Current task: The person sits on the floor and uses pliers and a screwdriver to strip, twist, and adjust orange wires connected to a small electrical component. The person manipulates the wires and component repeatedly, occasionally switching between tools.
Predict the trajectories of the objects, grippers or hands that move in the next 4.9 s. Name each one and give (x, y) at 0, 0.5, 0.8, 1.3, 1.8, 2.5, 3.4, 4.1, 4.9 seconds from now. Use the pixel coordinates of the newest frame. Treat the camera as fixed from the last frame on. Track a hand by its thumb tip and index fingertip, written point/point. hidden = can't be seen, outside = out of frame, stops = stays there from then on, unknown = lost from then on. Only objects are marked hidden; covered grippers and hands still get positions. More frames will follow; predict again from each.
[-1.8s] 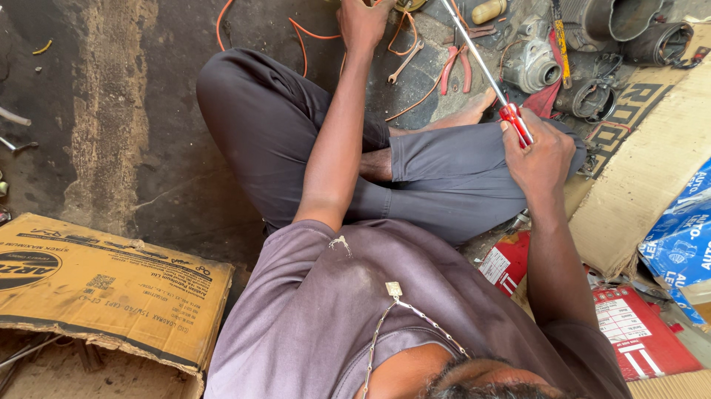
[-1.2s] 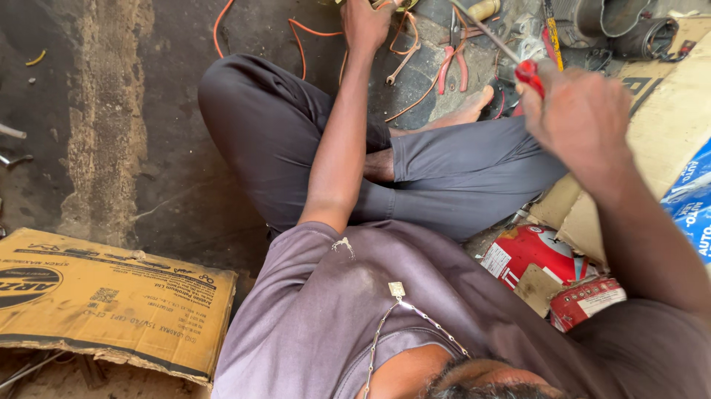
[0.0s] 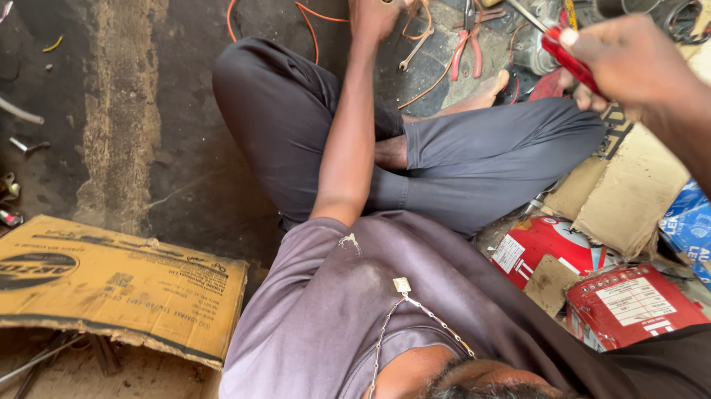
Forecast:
long screwdriver with red handle: (540, 27) (447, 188) (435, 165) stops
long orange wire: (308, 11) (343, 20) (348, 27) (344, 26) (346, 23) stops
orange wire with dirty end: (447, 70) (447, 70) (447, 70) (476, 19) stops
left hand: outside (401, 13)/(397, 18) (405, 22)/(401, 21) (403, 19)/(401, 23) (404, 10)/(403, 19) outside/(400, 19) outside/(403, 18) (407, 0)/(404, 19) (421, 9)/(408, 27)
right hand: (574, 43)/(565, 72) (478, 233)/(488, 219) (463, 41)/(463, 50) outside/(427, 7) outside/(423, 4) outside/(431, 3) outside/(431, 2) outside/(432, 2) outside/(431, 5)

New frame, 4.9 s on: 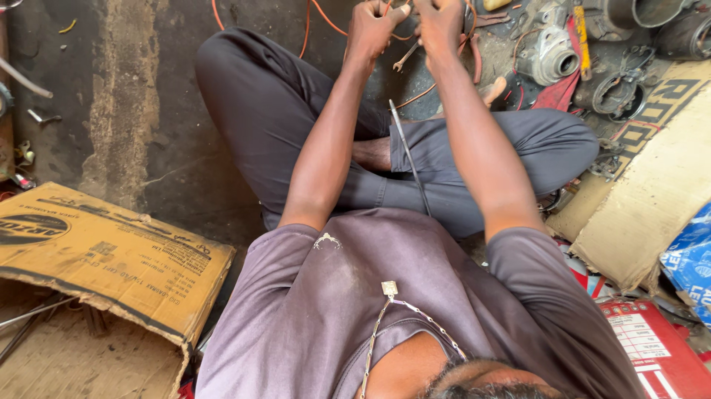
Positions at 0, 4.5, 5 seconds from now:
long screwdriver with red handle: (413, 168) (474, 115) (397, 192)
long orange wire: (325, 18) (297, 28) (322, 28)
orange wire with dirty end: (473, 24) (433, 75) (433, 75)
right hand: outside/(415, 4) (502, 167)/(497, 148) (438, 214)/(447, 202)

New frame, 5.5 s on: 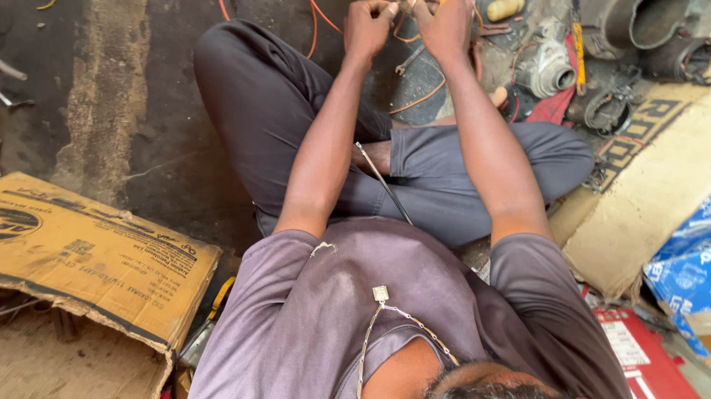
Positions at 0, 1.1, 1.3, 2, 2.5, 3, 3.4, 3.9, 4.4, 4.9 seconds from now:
long orange wire: (324, 17) (329, 4) (329, 2) (330, 3) (332, 6) (336, 6) (339, 8) (338, 8) (334, 17) (319, 15)
orange wire with dirty end: (479, 22) (476, 28) (476, 30) (476, 30) (478, 32) (479, 34) (481, 37) (482, 34) (486, 24) (488, 33)
left hand: (394, 5)/(393, 12) outside/(389, 21) (397, 0)/(391, 20) (396, 0)/(394, 17) (399, 3)/(389, 21) (402, 1)/(394, 18) outside/(399, 10) outside/(400, 3) (387, 16)/(380, 13) (351, 13)/outside
right hand: outside (415, 1)/(418, 18) (414, 2)/(416, 19) (414, 1)/(415, 19) outside/(413, 16) outside/(427, 19) (422, 0)/(426, 16) (423, 0)/(424, 10) outside/(431, 2) outside/(431, 1)

